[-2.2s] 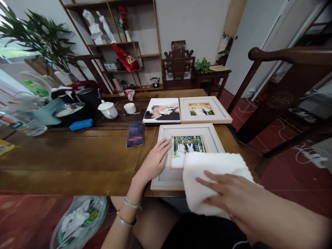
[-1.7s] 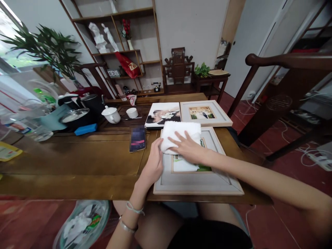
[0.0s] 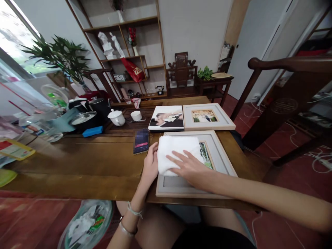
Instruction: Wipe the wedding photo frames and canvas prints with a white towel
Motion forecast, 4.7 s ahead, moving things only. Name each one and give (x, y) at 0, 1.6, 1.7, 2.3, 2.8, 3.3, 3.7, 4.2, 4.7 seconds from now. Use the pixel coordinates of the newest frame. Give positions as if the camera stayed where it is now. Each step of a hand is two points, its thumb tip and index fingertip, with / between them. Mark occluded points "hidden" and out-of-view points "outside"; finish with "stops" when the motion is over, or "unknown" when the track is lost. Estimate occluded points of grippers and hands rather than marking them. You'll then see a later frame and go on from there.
white towel: (178, 154) (234, 176) stops
framed wedding photo of couple on green lawn: (194, 160) (198, 98) (202, 99) (205, 108) (205, 112) stops
right hand: (187, 173)/(171, 171) (231, 100)/(228, 97) (232, 102)/(230, 100) (227, 111)/(229, 113) (227, 116)/(229, 118) (228, 116)/(228, 117) (227, 116)/(228, 114) (232, 154)/(221, 139) (226, 170)/(217, 156)

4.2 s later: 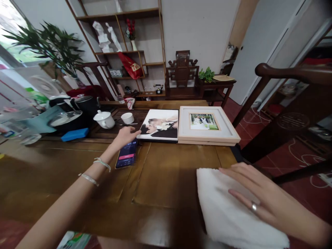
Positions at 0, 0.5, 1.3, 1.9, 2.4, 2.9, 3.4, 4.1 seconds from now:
white towel: (233, 206) (233, 203) (231, 199) (234, 191) (237, 185) (225, 178) (227, 178) (224, 177)
white close-up wedding canvas print: (160, 125) (159, 124) (134, 122) (167, 178) (183, 186) (183, 182) stops
left hand: (142, 130)/(139, 132) (144, 133)/(141, 134) (104, 132)/(104, 130) (122, 159)/(126, 158) (153, 158)/(153, 159) (159, 153)/(159, 156) (156, 177)/(151, 160) (161, 183)/(164, 164)
right hand: (234, 190)/(221, 168) (225, 209)/(215, 187) (236, 243)/(220, 206) unknown

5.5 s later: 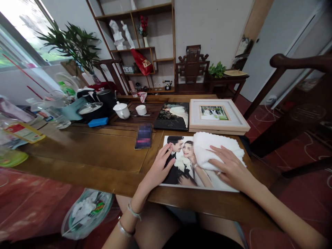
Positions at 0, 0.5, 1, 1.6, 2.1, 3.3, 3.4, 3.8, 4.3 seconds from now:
white towel: (218, 150) (200, 152) (209, 158) (209, 156) (204, 163) (210, 160) (208, 162) (205, 161) (207, 151)
right hand: (220, 166)/(208, 162) (206, 168)/(192, 165) (214, 180)/(197, 175) (213, 175)/(198, 171) (205, 185)/(191, 180) (213, 179)/(198, 174) (213, 181)/(198, 177) (205, 182)/(194, 178) (203, 173)/(192, 167)

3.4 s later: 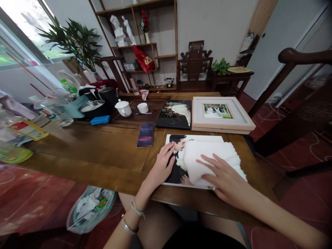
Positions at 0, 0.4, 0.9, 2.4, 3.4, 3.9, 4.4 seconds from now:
white towel: (212, 162) (209, 160) (210, 151) (201, 178) (214, 151) (199, 156) (192, 136)
right hand: (217, 181)/(201, 176) (209, 182)/(197, 178) (207, 172)/(195, 166) (215, 202)/(194, 200) (202, 169)/(193, 160) (196, 177)/(183, 171) (192, 147)/(181, 145)

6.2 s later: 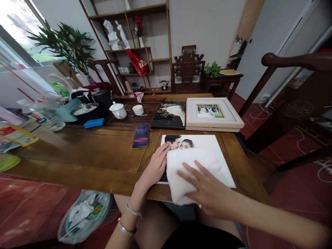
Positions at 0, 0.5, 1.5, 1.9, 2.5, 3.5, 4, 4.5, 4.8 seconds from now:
white towel: (193, 173) (210, 157) (228, 154) (201, 175) (194, 187) (201, 136) (191, 162) (195, 163) (193, 162)
right hand: (199, 197)/(183, 193) (211, 180)/(196, 175) (220, 177)/(208, 166) (208, 200)/(193, 195) (203, 211)/(186, 208) (198, 151)/(188, 146) (193, 184)/(178, 178) (192, 189)/(179, 180) (192, 184)/(179, 176)

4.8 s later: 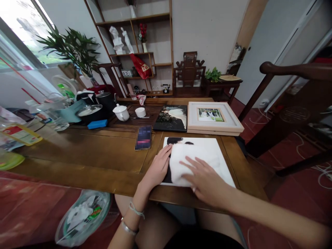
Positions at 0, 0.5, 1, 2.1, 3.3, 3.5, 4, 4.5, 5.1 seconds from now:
white towel: (195, 164) (192, 186) (192, 165) (207, 141) (200, 185) (202, 150) (203, 193) (214, 143) (211, 148)
right hand: (193, 185)/(180, 177) (175, 208)/(172, 200) (177, 184)/(175, 179) (204, 146)/(194, 143) (197, 211)/(186, 205) (202, 168)/(190, 162) (203, 221)/(198, 219) (219, 160)/(205, 155) (221, 163)/(204, 159)

